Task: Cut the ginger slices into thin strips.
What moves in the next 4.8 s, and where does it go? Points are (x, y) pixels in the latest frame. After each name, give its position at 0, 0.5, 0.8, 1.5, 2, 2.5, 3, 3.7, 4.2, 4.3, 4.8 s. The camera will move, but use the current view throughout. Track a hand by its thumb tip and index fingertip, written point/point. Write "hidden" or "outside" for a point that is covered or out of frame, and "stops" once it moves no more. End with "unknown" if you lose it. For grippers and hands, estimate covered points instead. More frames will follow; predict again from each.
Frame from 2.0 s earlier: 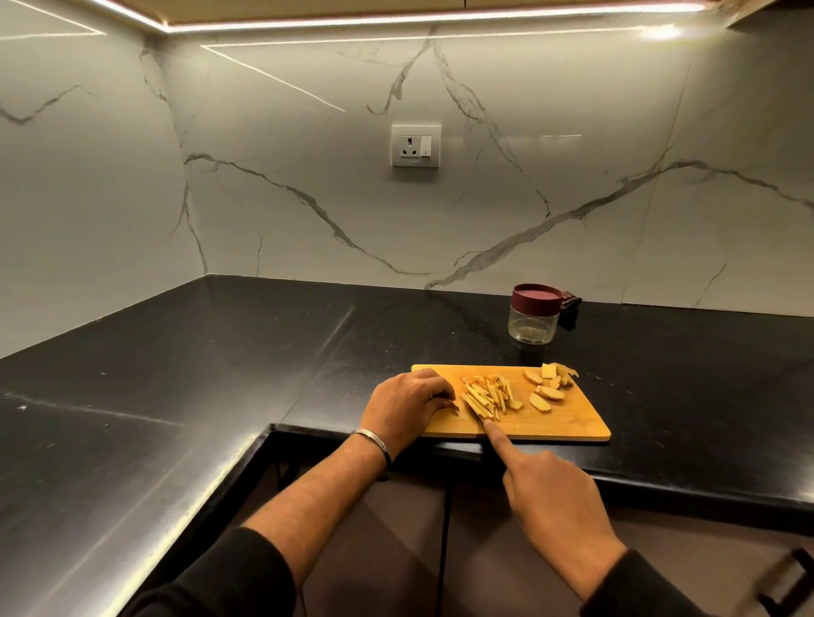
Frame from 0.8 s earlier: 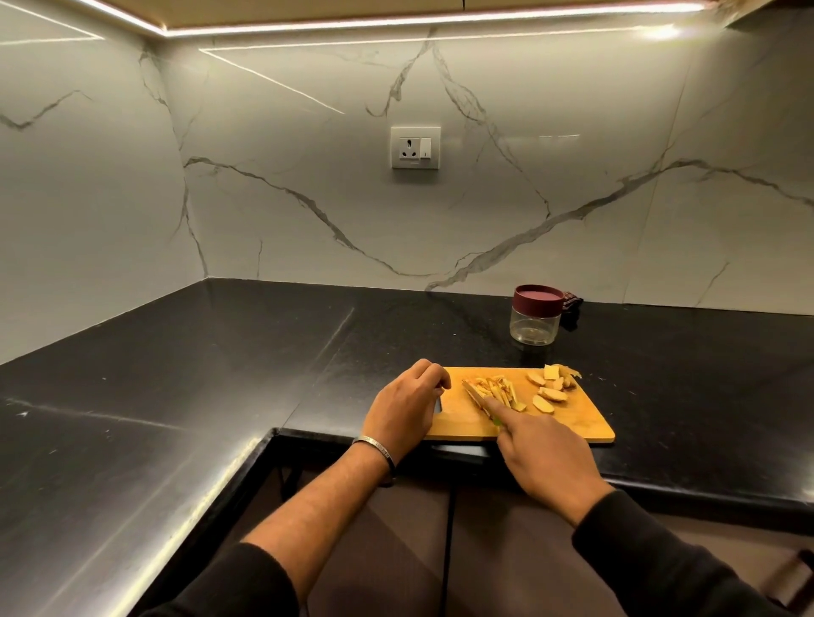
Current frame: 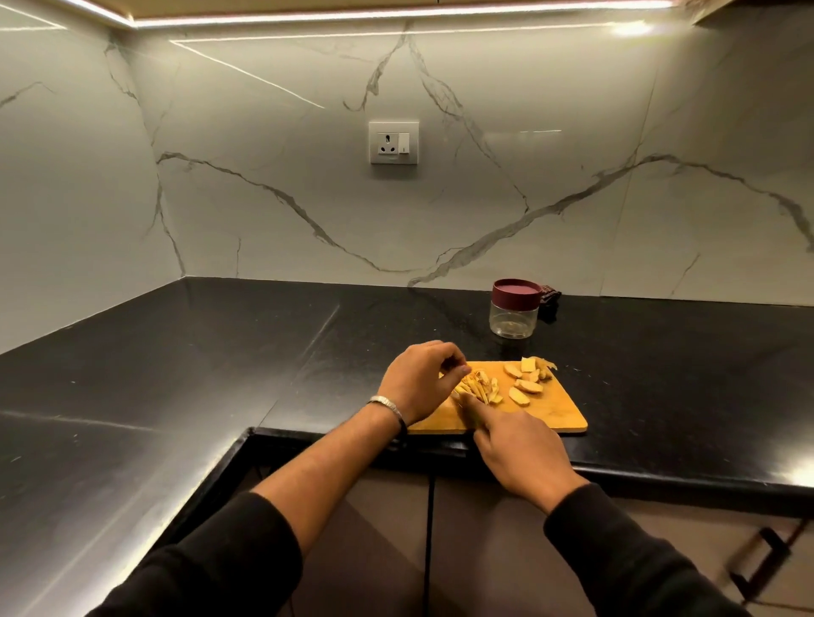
small green-handled knife: (463, 405) (476, 421) (472, 415) (460, 400) (459, 400) (458, 411) (450, 405) (453, 414) (457, 415) (455, 414) (447, 409)
ginger slice: (519, 397) (490, 392) (474, 390) (437, 384) (437, 404) (444, 401) (441, 403) stops
left hand: (467, 366)/(464, 363) (536, 403)/(527, 381) (523, 396)/(526, 379) (432, 378)/(439, 381) (439, 399)/(432, 391) (441, 397)/(447, 393) (438, 393)/(442, 392) (435, 395)/(443, 391) (436, 394)/(445, 387) (435, 395)/(442, 383) (435, 392)/(445, 392)
right hand: (473, 416)/(461, 376) (476, 419)/(478, 432) (479, 420)/(481, 438) (474, 414)/(460, 374) (473, 414)/(464, 373) (465, 420)/(457, 378) (450, 407)/(442, 374) (483, 455)/(460, 399) (472, 438)/(464, 389) (468, 432)/(461, 387) (455, 415)/(444, 378)

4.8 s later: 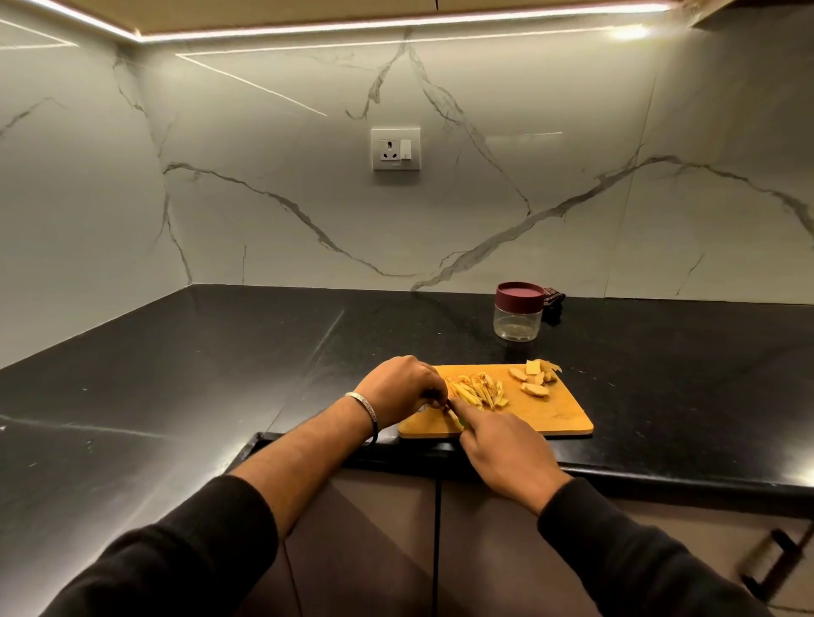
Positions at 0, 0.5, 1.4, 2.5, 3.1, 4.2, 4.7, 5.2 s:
right hand: (461, 418)/(449, 382) (484, 447)/(465, 395) (477, 431)/(465, 382) (467, 421)/(455, 383) (464, 422)/(456, 382) (456, 416)/(445, 382) (475, 441)/(462, 391) (483, 453)/(466, 400)

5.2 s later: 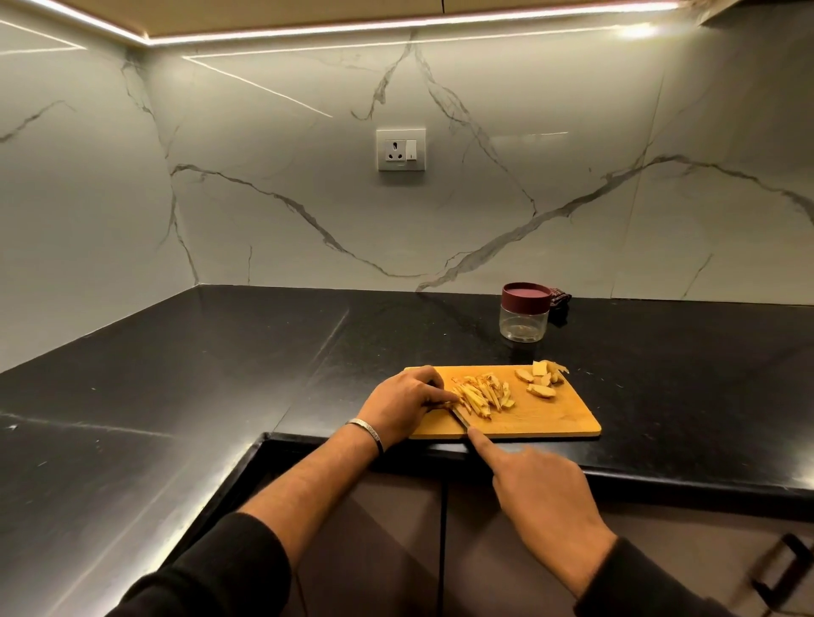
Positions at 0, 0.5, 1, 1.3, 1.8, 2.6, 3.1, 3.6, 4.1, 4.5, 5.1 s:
small green-handled knife: (463, 422) (463, 415) (453, 411) (454, 413) (460, 420) (460, 411) (456, 416) (462, 420) (470, 414) (446, 413) (454, 413)
ginger slice: (452, 406) (449, 406) (444, 407) (445, 408) (446, 404) (447, 404) (444, 406) (443, 404) (443, 402) (430, 390) (430, 391)
left hand: (443, 398)/(459, 390) (443, 398)/(445, 395) (443, 396)/(445, 394) (442, 396)/(444, 393) (442, 397)/(445, 393) (442, 394)/(444, 391) (441, 394)/(443, 391) (439, 393)/(445, 391) (435, 393)/(448, 389) (427, 386)/(432, 379) (426, 385)/(431, 381)
right hand: (490, 455)/(472, 400) (467, 427)/(459, 386) (457, 416)/(448, 381) (457, 420)/(448, 383) (494, 450)/(472, 396) (470, 428)/(459, 386) (460, 424)/(449, 383) (503, 447)/(476, 394) (492, 443)/(481, 388) (461, 441)/(456, 392) (469, 426)/(460, 380)

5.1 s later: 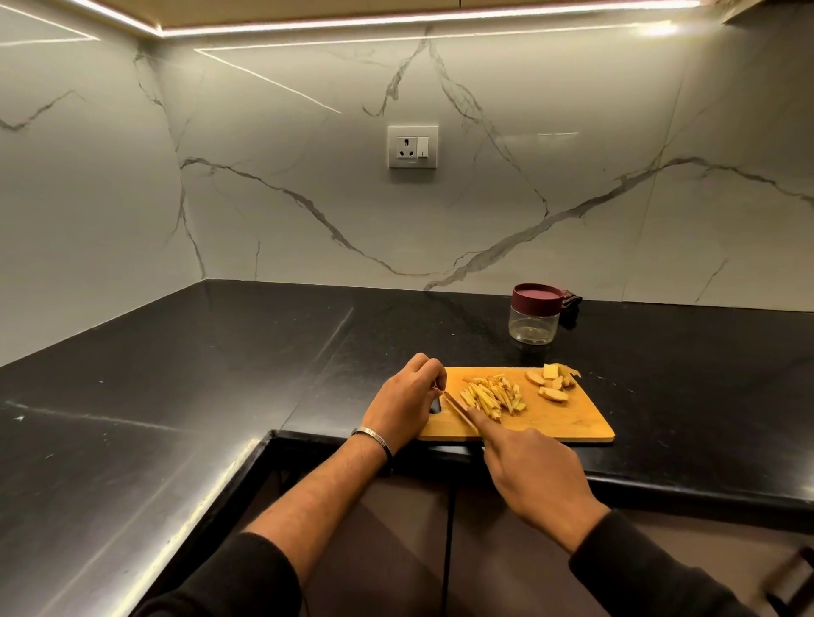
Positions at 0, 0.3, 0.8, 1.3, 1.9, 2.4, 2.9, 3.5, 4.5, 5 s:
small green-handled knife: (466, 415) (484, 405) (487, 408) (497, 406) (513, 420) (508, 418) (502, 415) (494, 407) (488, 413) (477, 411)
ginger slice: (553, 394) (553, 394) (553, 394) (553, 394) (558, 394) (555, 388) (524, 353) (461, 397) (471, 407) (468, 407)
left hand: (435, 386)/(441, 382) (433, 386)/(442, 385) (434, 390)/(443, 387) (459, 385)/(458, 378) (563, 393)/(562, 377) (557, 391)/(564, 378) (531, 356)/(531, 343) (481, 405)/(465, 385) (467, 403)/(471, 400) (467, 399)/(469, 397)
right hand: (480, 428)/(472, 381) (499, 415)/(488, 375) (503, 417)/(489, 378) (508, 418)/(497, 378) (510, 424)/(506, 415) (510, 422)/(507, 423) (509, 423)/(498, 384) (509, 417)/(500, 378) (496, 426)/(488, 384) (477, 417)/(468, 384)

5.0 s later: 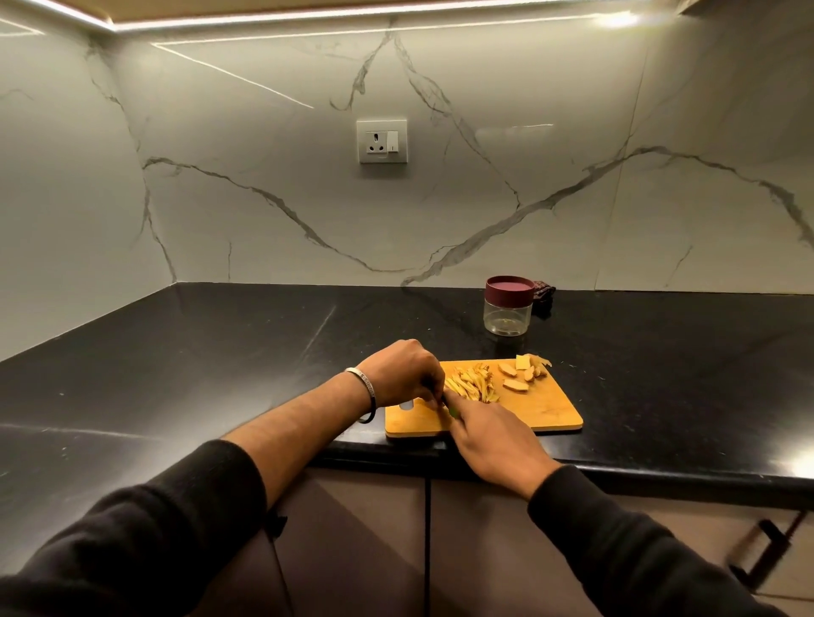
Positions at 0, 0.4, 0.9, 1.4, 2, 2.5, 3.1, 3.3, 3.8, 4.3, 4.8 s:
right hand: (447, 412)/(439, 379) (466, 442)/(453, 392) (474, 439)/(466, 392) (447, 412)/(440, 377) (473, 446)/(457, 393) (454, 426)/(449, 382) (444, 415)/(438, 375) (445, 423)/(437, 381) (476, 442)/(460, 387) (449, 424)/(443, 379) (469, 437)/(458, 384)

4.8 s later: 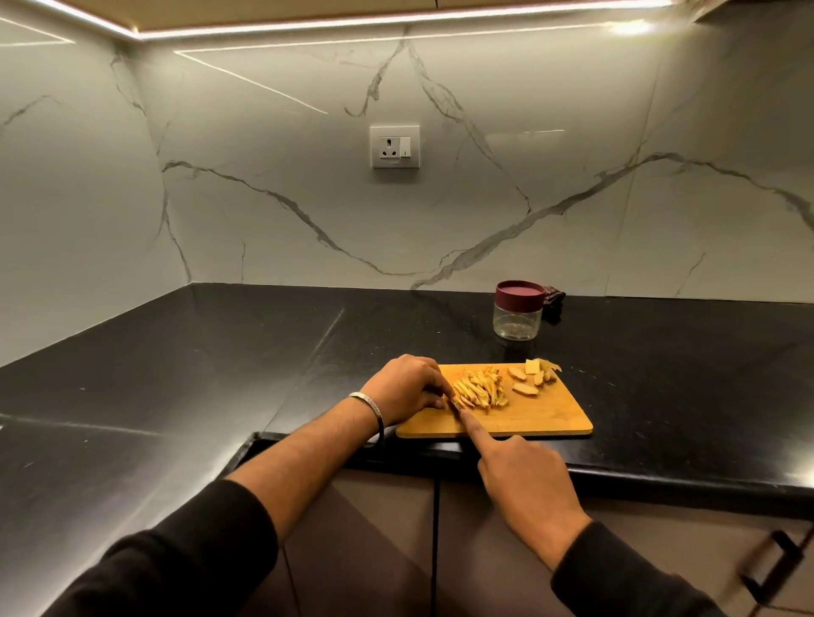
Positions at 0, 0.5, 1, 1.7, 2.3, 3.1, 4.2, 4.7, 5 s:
right hand: (479, 439)/(469, 386) (478, 432)/(471, 383) (460, 423)/(454, 384) (456, 427)/(450, 385) (488, 448)/(465, 393) (460, 420)/(449, 380) (485, 445)/(465, 394) (469, 432)/(456, 390) (461, 423)/(452, 386)

